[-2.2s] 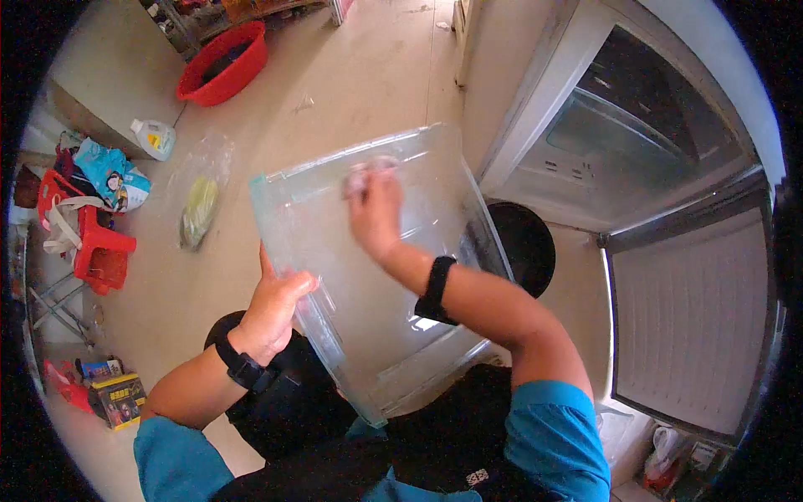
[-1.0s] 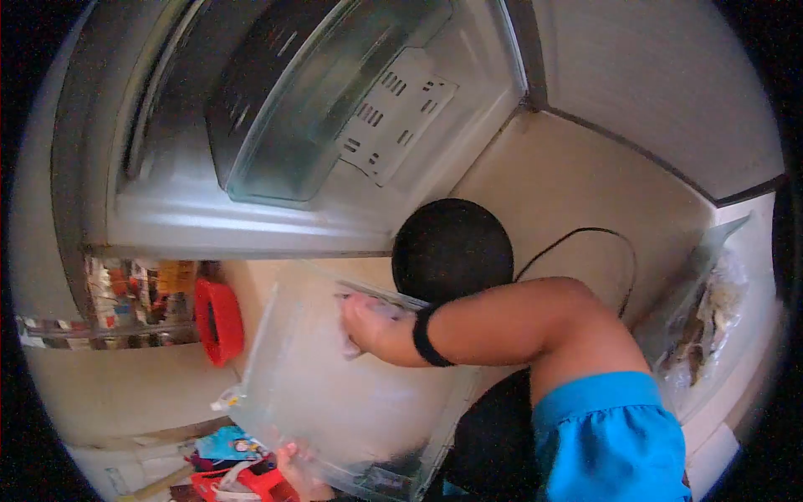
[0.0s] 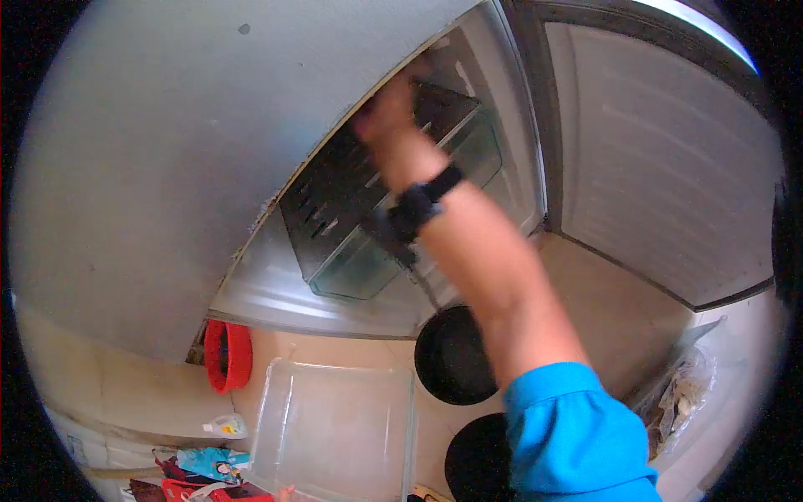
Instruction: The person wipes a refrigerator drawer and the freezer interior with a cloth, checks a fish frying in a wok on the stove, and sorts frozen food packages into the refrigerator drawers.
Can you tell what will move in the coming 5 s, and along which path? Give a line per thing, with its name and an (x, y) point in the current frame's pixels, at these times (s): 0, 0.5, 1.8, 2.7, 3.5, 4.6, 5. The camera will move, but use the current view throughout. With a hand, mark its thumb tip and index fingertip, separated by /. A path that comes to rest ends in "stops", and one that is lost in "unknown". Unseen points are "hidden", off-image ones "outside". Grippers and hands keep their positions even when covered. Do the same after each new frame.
large clear plastic freezer drawer: (334, 429) (342, 427) (339, 429) (337, 433) (323, 452) (377, 458) (445, 442)
pale pink cloth: (371, 110) (269, 234) (252, 289) (202, 366) (229, 442) (571, 497) (642, 449)
left hand: (293, 494)/(299, 490) (289, 482)/(294, 478) (293, 469)/(296, 470) (288, 467)/(294, 464) (276, 480)/(283, 474) outside outside
right hand: (403, 52)/(362, 38) (264, 237)/(266, 243) (239, 275)/(225, 264) (191, 360)/(188, 327) (208, 435)/(219, 431) (508, 477)/(498, 457) (660, 412)/(636, 385)

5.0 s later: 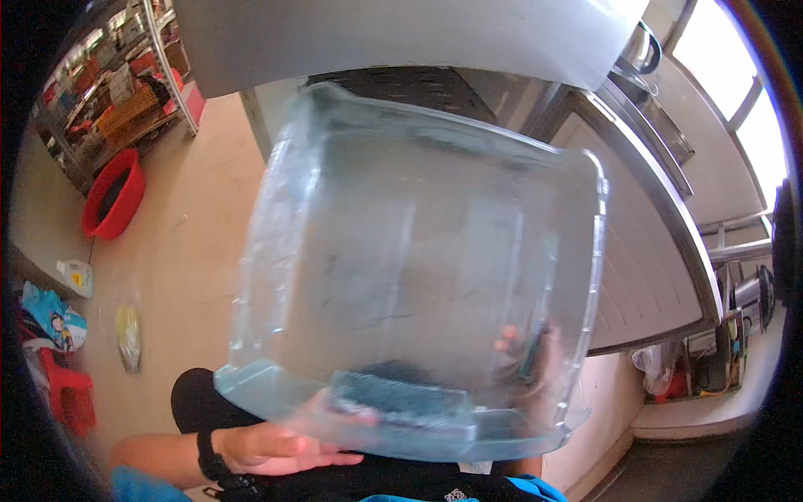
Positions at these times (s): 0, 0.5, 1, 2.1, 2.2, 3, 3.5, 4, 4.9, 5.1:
large clear plastic freezer drawer: (414, 276) (431, 199) (468, 197) (481, 197) (450, 198) (456, 159) (426, 124) (388, 113) (404, 102) (404, 102)
pale pink cloth: (533, 364) (523, 261) (547, 229) hidden hidden (509, 233) (422, 202) (403, 146) (394, 169) (389, 175)
left hand: (299, 435)/(351, 398) (379, 291)/(436, 287) (453, 310)/(470, 264) (557, 342)/(556, 298) (522, 357)/(534, 302) (384, 235)/(313, 158) (336, 169)/(292, 120) (294, 246)/(287, 221) (297, 268)/(299, 256) (298, 266)/(300, 259)
right hand: (553, 324)/(530, 314) (566, 245)/(540, 224) (558, 208)/(547, 201) (556, 199)/(546, 203) (553, 189)/(542, 193) (534, 192)/(541, 187) (448, 161)/(445, 157) (423, 113)/(421, 111) (392, 165)/(390, 165) (386, 164)/(383, 162)

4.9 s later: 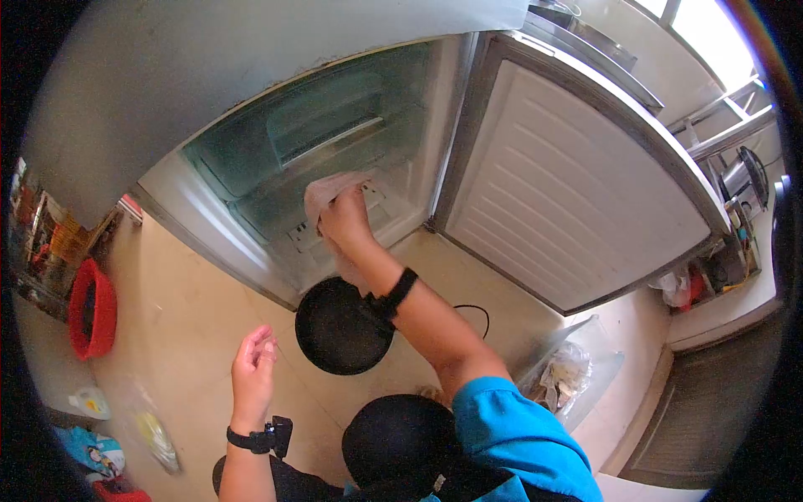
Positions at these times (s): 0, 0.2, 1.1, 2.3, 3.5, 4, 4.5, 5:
pale pink cloth: (326, 198) (326, 205) (310, 218) (325, 437) (400, 463) (385, 458) (472, 458) (565, 474)
shallow clear plastic freezer drawer: (567, 374) (567, 374) (567, 374) (567, 374) (541, 400) (543, 405) (553, 373) (587, 302)
left hand: (269, 344)/(267, 328) (270, 339)/(271, 328) (261, 341)/(264, 331) (300, 422)/(319, 400) (388, 434)/(393, 419) (369, 432)/(376, 419) (462, 426)/(458, 415) (564, 430)/(560, 423)
right hand: (322, 194)/(320, 195) (318, 195)/(314, 193) (313, 192)/(309, 183) (484, 501)/(490, 490) (584, 388)/(595, 379) (559, 427)/(558, 418) (571, 393)/(571, 378) (639, 405)/(622, 404)

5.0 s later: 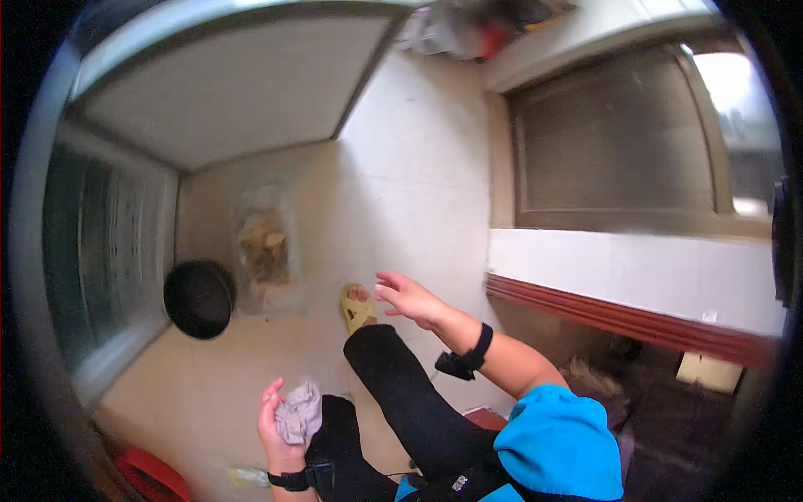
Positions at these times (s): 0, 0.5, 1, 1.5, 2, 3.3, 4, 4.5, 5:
pale pink cloth: (299, 412) (553, 352) (625, 45) (629, 24) (668, 84) (664, 40) (650, 24) (635, 12) (635, 11)
brown door with glass panel: (652, 138) (652, 138) (741, 134) (719, 135) (722, 163) hidden hidden hidden hidden
left hand: (274, 396)/(280, 381) (556, 309)/(549, 288) (616, 9)/(609, 22) (624, 8)/(622, 18) (668, 78)/(666, 83) (660, 25)/(659, 29) (650, 13)/(646, 16) (636, 5)/(634, 7) (638, 3)/(631, 1)
right hand: (377, 286)/(378, 272) (696, 207)/(682, 197) (693, 39)/(698, 47) (674, 46)/(675, 52) (702, 127)/(701, 132) (691, 69)/(687, 66) (669, 49)/(666, 48) (680, 61)/(677, 59) (683, 68)/(679, 68)

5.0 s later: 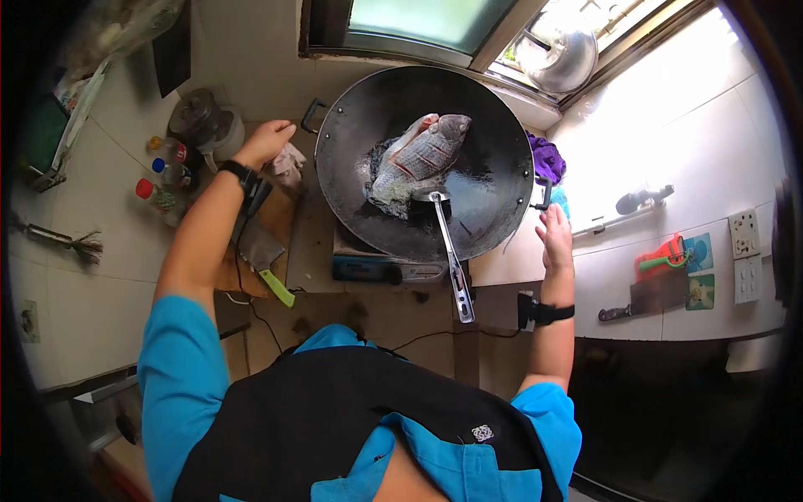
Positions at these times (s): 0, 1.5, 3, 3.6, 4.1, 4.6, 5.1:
pale pink cloth: (287, 163) (190, 408) (180, 494) outside (143, 499) (127, 461) (105, 406)
left hand: (292, 128)/(292, 129) (151, 392)/(156, 383) outside outside unknown
right hand: (551, 207)/(549, 205) (221, 381)/(207, 356) unknown

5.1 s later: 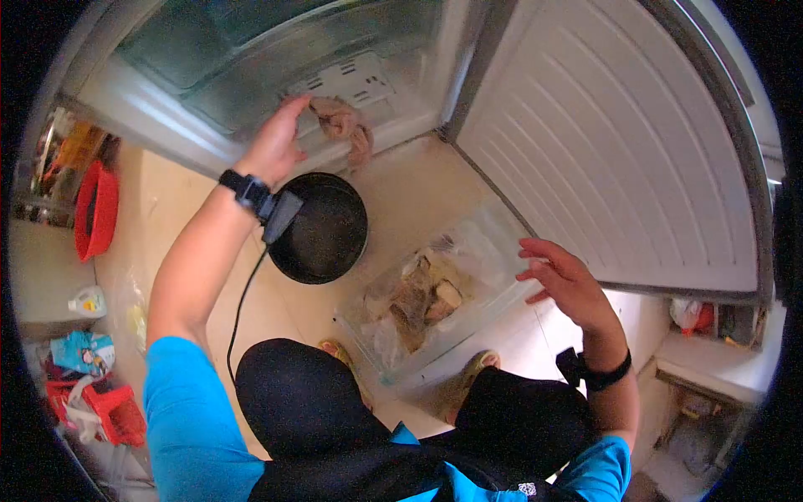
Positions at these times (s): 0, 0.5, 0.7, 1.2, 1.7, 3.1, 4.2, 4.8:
large clear plastic freezer drawer: (232, 31) (232, 31) (232, 31) (232, 31) (232, 31) (217, 14) (190, 91) (212, 101)
plastic packet of frozen food: (424, 297) (424, 297) (426, 298) (469, 284) (459, 278) (568, 249) outside outside
left hand: (304, 99)/(307, 101) (269, 247)/(282, 232) (292, 269)/(303, 252) (387, 296)/(385, 238) (405, 278)/(428, 241) (137, 53)/(202, 37) (125, 189)/(232, 121) (161, 163)/(266, 113)
right hand: (536, 262)/(525, 244) (453, 286)/(461, 248) (449, 270)/(452, 252) (502, 275)/(484, 257) (527, 233)/(485, 220) (650, 261)/(592, 228) outside (485, 297)/(498, 268)

